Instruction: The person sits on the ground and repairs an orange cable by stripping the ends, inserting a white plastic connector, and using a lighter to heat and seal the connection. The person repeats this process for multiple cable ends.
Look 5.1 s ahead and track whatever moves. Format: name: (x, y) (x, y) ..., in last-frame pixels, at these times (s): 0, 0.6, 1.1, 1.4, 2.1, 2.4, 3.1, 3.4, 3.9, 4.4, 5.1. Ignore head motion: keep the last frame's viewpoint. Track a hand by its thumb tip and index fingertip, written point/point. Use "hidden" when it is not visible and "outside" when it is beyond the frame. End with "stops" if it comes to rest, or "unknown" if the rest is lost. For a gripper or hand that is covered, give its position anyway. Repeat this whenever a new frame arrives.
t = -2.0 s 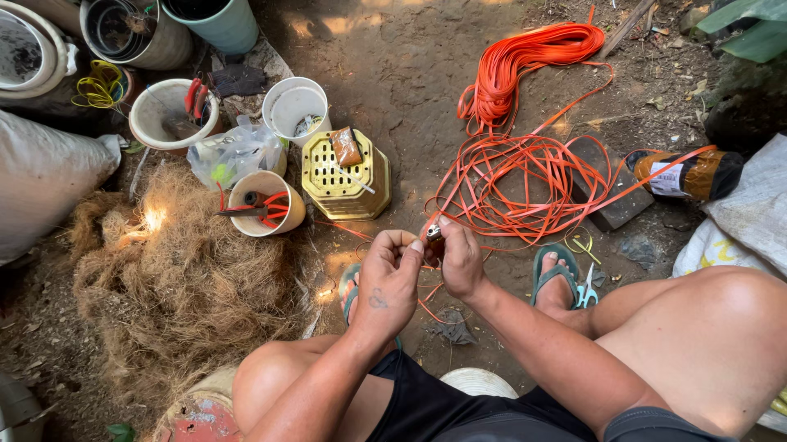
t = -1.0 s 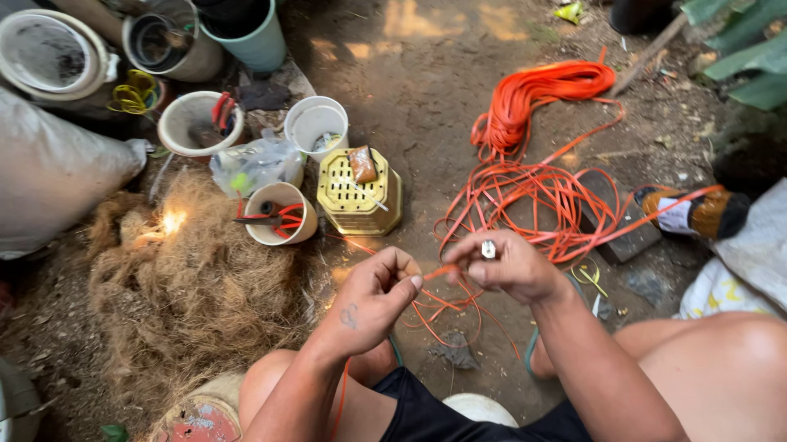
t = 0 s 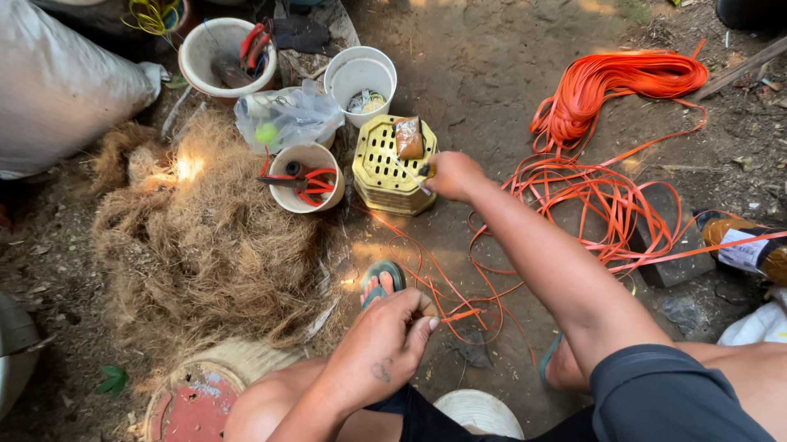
amber lighter: (427, 171) (421, 176) (619, 260) (606, 293) (595, 255) (582, 240) (577, 245) (578, 244) stops
translucent white glue stick: (423, 189) (467, 208) (538, 238) (527, 278) (519, 224) stops
thin orange plastic strip: (453, 317) (444, 304) (533, 301) (544, 324) (534, 271) stops
left hand: (431, 323)/(418, 323) (429, 305)/(429, 298) (542, 303)/(537, 286) (565, 292)/(547, 299) (533, 226)/(532, 231) (530, 219)/(528, 226) (533, 222)/(527, 226) (536, 224)/(529, 226) stops
right hand: (425, 190)/(429, 175) (430, 189)/(426, 177) (580, 287)/(568, 268) (578, 317)/(563, 300) (615, 224)/(584, 258) (597, 218)/(568, 248) (595, 224)/(570, 250) (597, 222)/(574, 249) (596, 223)/(574, 246) (595, 222)/(569, 250) (601, 225)/(576, 250)

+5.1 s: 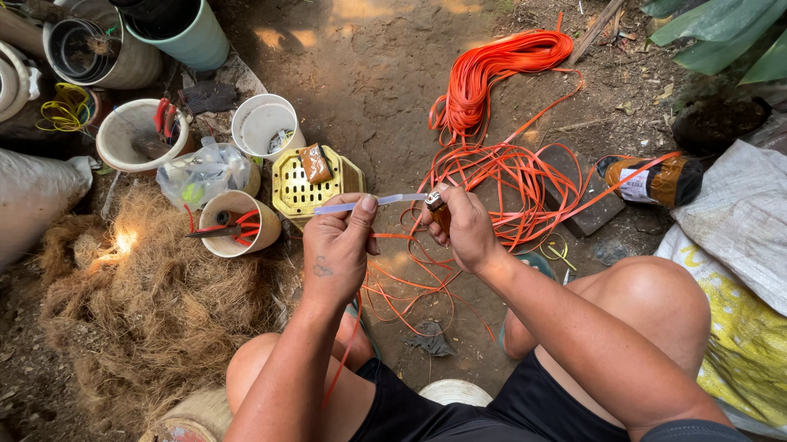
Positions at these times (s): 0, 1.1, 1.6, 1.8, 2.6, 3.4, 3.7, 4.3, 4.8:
amber lighter: (438, 209) (457, 206) (516, 236) (494, 247) (464, 261) (466, 262) (467, 263) (463, 265) (526, 183)
translucent white glue stick: (369, 203) (414, 188) (510, 220) (491, 229) (464, 245) (466, 246) (466, 246) (463, 249) (522, 158)
thin orange plastic strip: (386, 236) (409, 234) (416, 231) (416, 229) (410, 235) (410, 233) (409, 233) (408, 234) (410, 241)
left hand: (370, 200)/(377, 204) (413, 241)/(409, 214) (411, 241)/(413, 220) (407, 239)/(405, 215) (402, 242)/(396, 214) (401, 240)/(394, 215) (399, 241)/(394, 215) (400, 242)/(394, 216) (397, 255)/(407, 219)
right hand: (446, 186)/(433, 213) (447, 225)/(440, 204) (475, 231)/(481, 221) (457, 231)/(464, 220) (434, 239)/(440, 228) (436, 237)/(443, 227) (436, 237)/(443, 226) (436, 240)/(443, 231) (518, 159)/(518, 178)

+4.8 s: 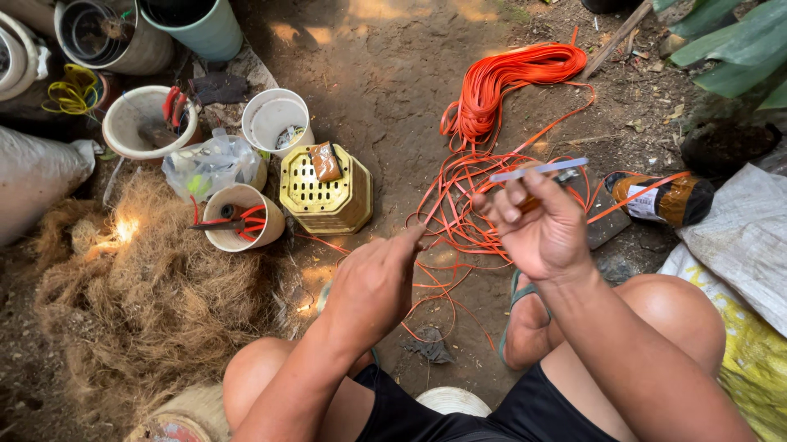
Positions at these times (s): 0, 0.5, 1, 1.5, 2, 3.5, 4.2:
amber lighter: (541, 194) (502, 226) (504, 220) (545, 264) (563, 269) (591, 231) (532, 227)
translucent white glue stick: (539, 169) (493, 204) (495, 197) (534, 242) (560, 247) (564, 235) (550, 201)
thin orange plastic strip: (421, 246) (441, 260) (440, 254) (438, 266) (450, 266) (437, 290) (390, 279)
left hand: (407, 258)/(419, 223) (421, 282)/(434, 256) (406, 274)/(413, 249) (414, 288)/(418, 264) (424, 279)/(445, 269) (417, 314)/(426, 289) (377, 294)/(378, 281)
right hand: (534, 170)/(533, 189) (490, 208)/(488, 214) (486, 207)/(480, 208) (499, 253)/(505, 242) (515, 237)/(535, 225) (563, 263)/(538, 258) (557, 219)/(540, 216)

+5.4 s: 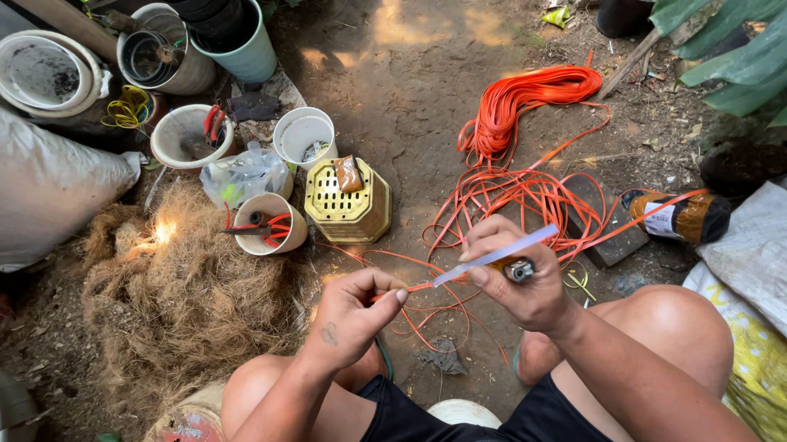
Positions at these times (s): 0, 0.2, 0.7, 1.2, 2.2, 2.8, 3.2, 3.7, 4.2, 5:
amber lighter: (515, 268) (518, 277) (502, 287) (498, 289) (478, 295) (482, 289) (475, 302) (476, 302) (476, 302) (484, 306)
translucent white glue stick: (496, 255) (501, 261) (486, 270) (485, 272) (465, 296) (469, 299) (458, 314) (458, 311) (459, 313) (470, 290)
left hand: (404, 294)/(405, 296) (403, 294)/(405, 296) (401, 293)/(405, 295) (402, 295)/(404, 297) (405, 295)/(407, 297) (400, 293)/(402, 295) (397, 289)/(401, 290) (394, 286)/(401, 280) (398, 287)/(407, 282) (402, 284)/(412, 281)
right hand: (472, 276)/(469, 262) (473, 275)/(472, 264) (459, 284)/(459, 271) (458, 283)/(458, 269) (446, 300)/(440, 283) (451, 302)/(444, 280) (447, 313)/(433, 294) (448, 308)/(434, 291) (447, 311)/(434, 292) (456, 296)/(446, 282)

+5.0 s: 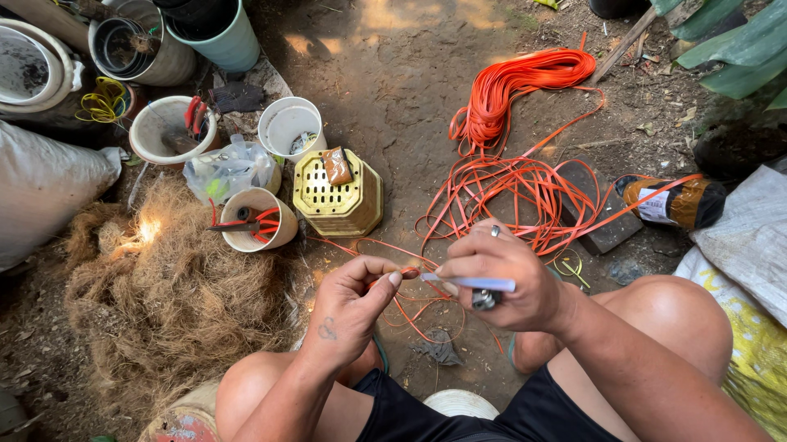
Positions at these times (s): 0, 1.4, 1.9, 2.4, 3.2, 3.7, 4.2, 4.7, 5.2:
amber lighter: (483, 297) hidden (629, 115) (548, 175) (328, 197) (328, 201) (334, 192) (343, 190) (343, 190)
translucent white glue stick: (469, 281) (652, 140) (613, 109) (535, 167) hidden hidden hidden hidden hidden
thin orange plastic strip: (407, 273) (322, 283) (328, 291) (224, 309) (220, 348) (211, 358) (229, 339) (289, 281) (395, 219)
left hand: (399, 276)/(409, 273) (301, 287)/(305, 283) (304, 295)/(310, 290) (167, 333)/(184, 334) (183, 358)/(200, 356) (176, 365)/(190, 364) (194, 346)/(205, 347) (263, 286)/(271, 281) (379, 227)/(386, 225)
right hand: (455, 287)/(444, 274) (623, 145)/(631, 150) (588, 125)/(593, 133) (560, 188)/(553, 168) (316, 210)/(330, 206) (314, 202)/(331, 193) (332, 195)/(331, 185) (370, 196)/(357, 179) (423, 261)/(447, 211)

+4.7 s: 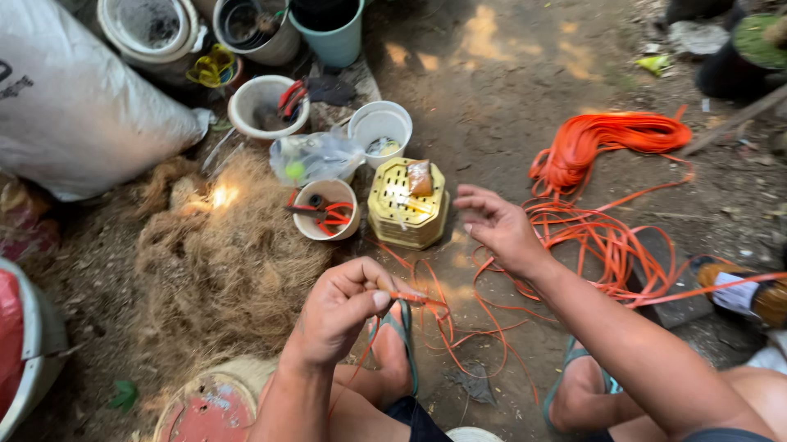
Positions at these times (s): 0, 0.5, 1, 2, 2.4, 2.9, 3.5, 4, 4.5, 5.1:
thin orange plastic strip: (409, 298) (523, 262) (550, 263) (502, 243) (523, 253) (551, 267) (537, 267) (539, 278) (548, 299) (550, 299)
left hand: (384, 297)/(390, 294) (504, 265)/(512, 265) (521, 258)/(526, 259) (477, 246)/(482, 246) (499, 258)/(507, 257) (534, 270)/(536, 270) (515, 271)/(522, 268) (525, 280)/(528, 279) (533, 298)/(536, 299) (528, 300)/(521, 302)
right hand: (472, 224)/(461, 205) (546, 312)/(594, 270) (578, 289)/(586, 281) outside (665, 263)/(670, 256) (567, 282)/(567, 269) (733, 218)/(720, 234) (667, 233)/(682, 212) (653, 251)/(663, 237) (588, 303)/(576, 309)

